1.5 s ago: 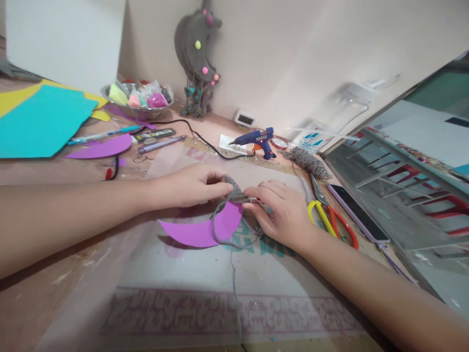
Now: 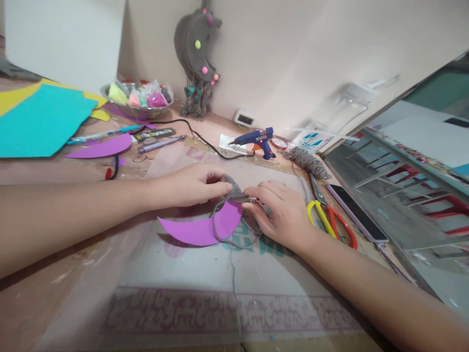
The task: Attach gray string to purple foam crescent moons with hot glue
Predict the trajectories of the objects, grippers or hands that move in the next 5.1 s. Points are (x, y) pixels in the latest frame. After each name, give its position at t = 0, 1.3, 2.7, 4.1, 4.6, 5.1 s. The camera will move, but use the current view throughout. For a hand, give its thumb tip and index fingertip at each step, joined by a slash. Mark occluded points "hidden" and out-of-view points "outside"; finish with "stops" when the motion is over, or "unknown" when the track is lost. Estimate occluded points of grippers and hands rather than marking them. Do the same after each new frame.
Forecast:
purple foam crescent with gray wrapped tip: (218, 226) (219, 226) (218, 225) (218, 224) (219, 225) (226, 217)
small thread snips: (247, 199) (245, 198) (245, 200) (246, 201) (248, 199) (266, 198)
right hand: (244, 204)/(244, 196) (243, 203)/(244, 197) (243, 204)/(245, 197) (242, 204)/(245, 198) (243, 203)/(244, 196) (245, 193)/(248, 202)

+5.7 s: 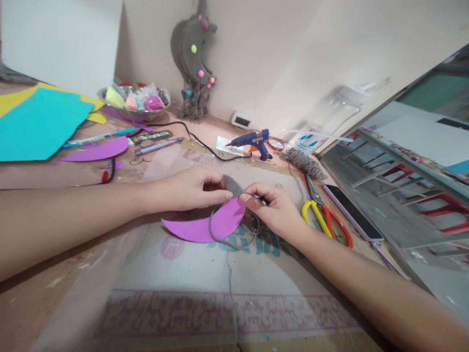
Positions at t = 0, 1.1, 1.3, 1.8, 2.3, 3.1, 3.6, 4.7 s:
purple foam crescent with gray wrapped tip: (221, 221) (221, 222) (220, 223) (222, 220) (281, 162) (232, 148) (235, 150) (237, 215)
small thread snips: (261, 200) (261, 201) (261, 202) (263, 201) (315, 189) (282, 203) (289, 216) (259, 210)
gray string: (214, 236) (212, 235) (212, 236) (212, 234) (255, 193) (238, 194) (243, 178) (242, 181)
left hand: (230, 196)/(220, 202) (231, 193)/(221, 201) (232, 196)/(222, 203) (231, 197)/(226, 201) (227, 159)/(219, 167) (212, 151)/(209, 161) (216, 152)/(213, 165) (234, 186)/(217, 200)
right hand: (238, 197)/(243, 206) (238, 196)/(239, 202) (239, 197)/(239, 203) (241, 196)/(243, 204) (289, 173)/(292, 183) (262, 214)/(272, 241) (269, 222)/(256, 266) (242, 206)/(243, 214)

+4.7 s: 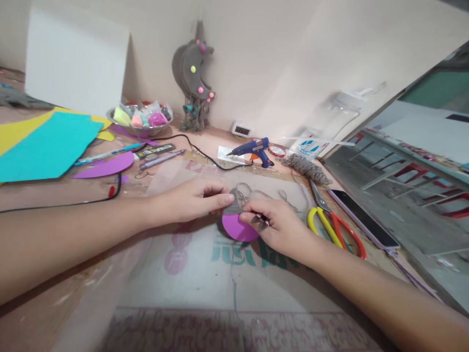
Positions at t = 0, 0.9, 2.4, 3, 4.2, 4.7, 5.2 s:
small thread snips: (262, 220) (242, 212) stops
left hand: (235, 197)/(219, 211) (232, 198)/(211, 206) stops
right hand: (244, 216)/(245, 224) (242, 216)/(239, 209) stops

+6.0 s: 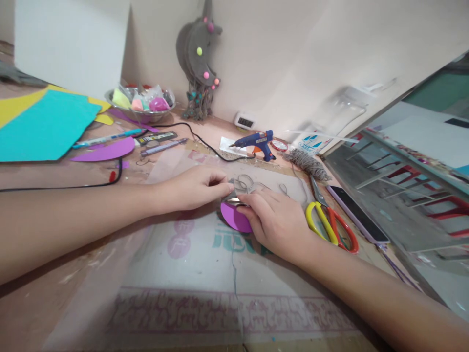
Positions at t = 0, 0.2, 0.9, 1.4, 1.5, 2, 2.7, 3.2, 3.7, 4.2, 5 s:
purple foam crescent with gray wrapped tip: (236, 217) (236, 217) (236, 216) (238, 215) (238, 215) (236, 215) (240, 212) (238, 213) (236, 215) (241, 210) (245, 203)
small thread snips: (237, 201) (237, 201) (236, 201) (243, 203) (242, 203) (237, 202) (248, 199) (240, 200) (237, 202) (253, 196) (265, 203)
left hand: (233, 188)/(215, 194) (234, 188)/(215, 195) (233, 187)/(216, 195) (234, 185)/(216, 196) (234, 185)/(216, 196) (234, 187)/(216, 195) (233, 185)/(216, 196) (234, 185)/(217, 197) (233, 186)/(217, 197) (235, 185)/(219, 197) (236, 192)/(226, 200)
right hand: (241, 208)/(242, 205) (241, 209)/(242, 204) (244, 209)/(241, 203) (245, 207)/(243, 201) (244, 207)/(243, 202) (242, 208)/(243, 204) (248, 203)/(245, 195) (244, 204)/(243, 199) (244, 206)/(242, 203) (248, 202)/(248, 184) (261, 202)/(250, 199)

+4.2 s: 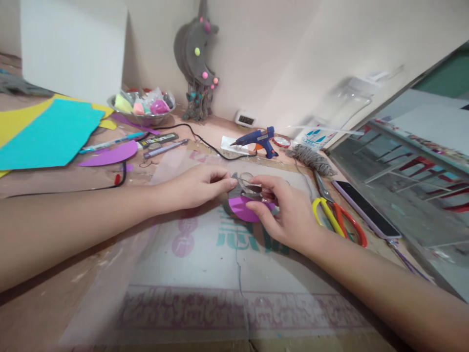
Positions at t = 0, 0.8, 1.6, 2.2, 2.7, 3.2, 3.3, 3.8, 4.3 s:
purple foam crescent with gray wrapped tip: (243, 208) (247, 201) (245, 211) (241, 215) (250, 176) (240, 196) (234, 202) (224, 216) (226, 216)
small thread snips: (255, 194) (267, 200) (258, 191) (243, 202) (262, 199) (288, 181) (277, 186) (263, 184) (257, 192)
gray string: (247, 180) (254, 178) (245, 181) (245, 181) (247, 199) (222, 199) (215, 208) (200, 213) (202, 214)
left hand: (236, 183)/(221, 196) (237, 190)/(228, 198) (235, 186)/(218, 192) (232, 187)/(217, 192) (234, 165)/(221, 181) (238, 165)/(235, 179) (240, 173)/(229, 189) (239, 191)/(235, 196) (240, 193)/(243, 196)
right hand: (250, 200)/(250, 182) (264, 200)/(253, 197) (256, 195)/(250, 183) (242, 205)/(241, 196) (265, 198)/(252, 188) (263, 180)/(266, 188) (254, 186)/(259, 194) (260, 191)/(252, 180) (257, 195)/(248, 190)

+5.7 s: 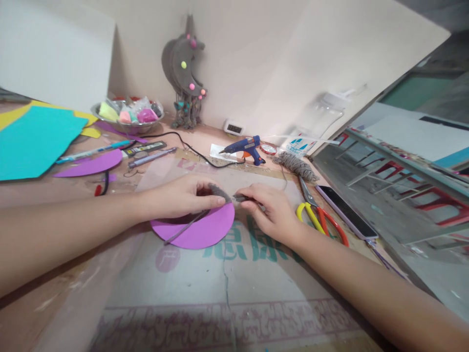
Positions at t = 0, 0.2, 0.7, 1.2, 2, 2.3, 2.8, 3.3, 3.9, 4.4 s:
small thread snips: (245, 198) (244, 200) (239, 204) (241, 203) (235, 205) (234, 207) (240, 202) (234, 206) (245, 195) (234, 205)
gray string: (185, 227) (184, 228) (184, 228) (183, 229) (178, 232) (176, 233) (180, 233) (179, 234) (183, 237) (183, 237)
left hand: (225, 202)/(228, 206) (225, 205)/(228, 208) (224, 206)/(227, 209) (222, 203)/(224, 208) (218, 207)/(221, 213) (216, 209)/(221, 215) (217, 207)/(221, 213) (216, 209)/(221, 215) (218, 208)/(221, 215) (219, 208)/(222, 214)

